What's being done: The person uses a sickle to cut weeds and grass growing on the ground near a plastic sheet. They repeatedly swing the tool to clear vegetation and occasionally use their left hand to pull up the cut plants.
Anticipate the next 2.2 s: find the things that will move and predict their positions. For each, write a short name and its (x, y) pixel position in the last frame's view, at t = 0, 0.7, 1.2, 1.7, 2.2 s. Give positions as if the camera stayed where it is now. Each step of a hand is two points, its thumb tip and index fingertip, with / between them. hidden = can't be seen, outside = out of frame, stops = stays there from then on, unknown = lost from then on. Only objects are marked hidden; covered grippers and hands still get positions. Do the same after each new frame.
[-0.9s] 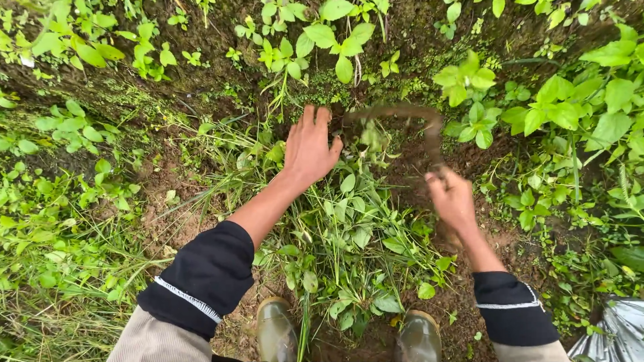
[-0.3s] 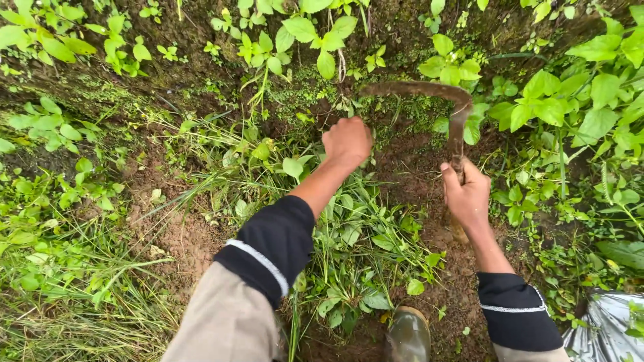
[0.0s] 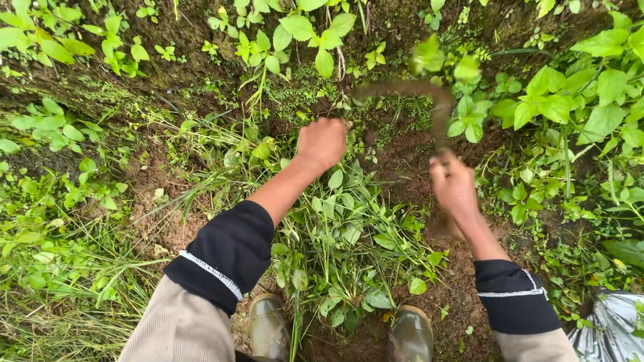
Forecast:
curved metal sickle with wooden handle: (441, 119) (458, 132) (403, 159) (419, 123) (434, 119)
left hand: (338, 138)/(339, 139) (320, 156)/(312, 163) (330, 167)/(317, 168) (323, 137)/(316, 110) (330, 132)/(319, 113)
right hand: (436, 165)/(428, 163) (443, 174)/(436, 183) (413, 201)/(421, 202) (428, 167)/(428, 178) (439, 160)/(437, 174)

